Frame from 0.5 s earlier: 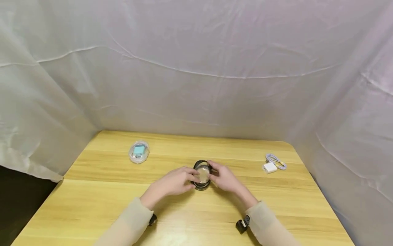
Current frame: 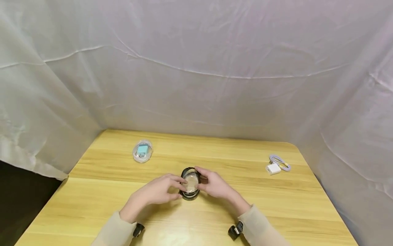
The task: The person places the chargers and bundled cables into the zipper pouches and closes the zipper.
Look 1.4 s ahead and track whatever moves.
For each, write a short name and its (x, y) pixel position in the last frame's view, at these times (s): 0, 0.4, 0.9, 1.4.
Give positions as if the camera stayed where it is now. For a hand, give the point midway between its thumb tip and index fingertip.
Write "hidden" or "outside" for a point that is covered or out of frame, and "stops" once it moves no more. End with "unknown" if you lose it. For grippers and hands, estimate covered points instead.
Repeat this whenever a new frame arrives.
left hand: (185, 193) (189, 180) (192, 182) (193, 182)
right hand: (196, 175) (195, 178) (207, 175) (250, 158)

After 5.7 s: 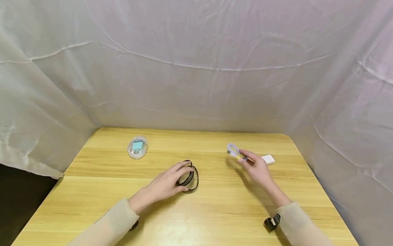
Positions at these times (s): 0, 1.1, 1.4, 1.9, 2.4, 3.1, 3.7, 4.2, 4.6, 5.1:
coiled lavender cable: (237, 153) (222, 158) (214, 163) (206, 172) (199, 174) (197, 178) (194, 183) stops
right hand: (241, 155) (226, 161) (219, 166) (210, 174) (202, 176) (197, 177) (195, 181) stops

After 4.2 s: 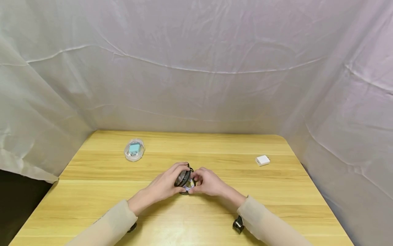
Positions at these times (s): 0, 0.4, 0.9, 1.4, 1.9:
right hand: (191, 185) (192, 184) (191, 184) (194, 182) (218, 166)

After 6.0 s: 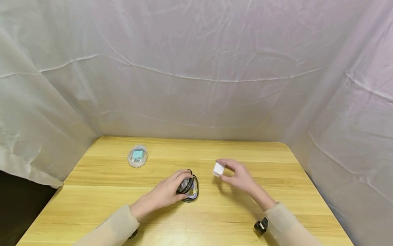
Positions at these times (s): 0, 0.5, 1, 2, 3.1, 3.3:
white charger: (219, 169) (207, 178) (197, 184) (193, 186) stops
right hand: (219, 169) (207, 178) (197, 183) stops

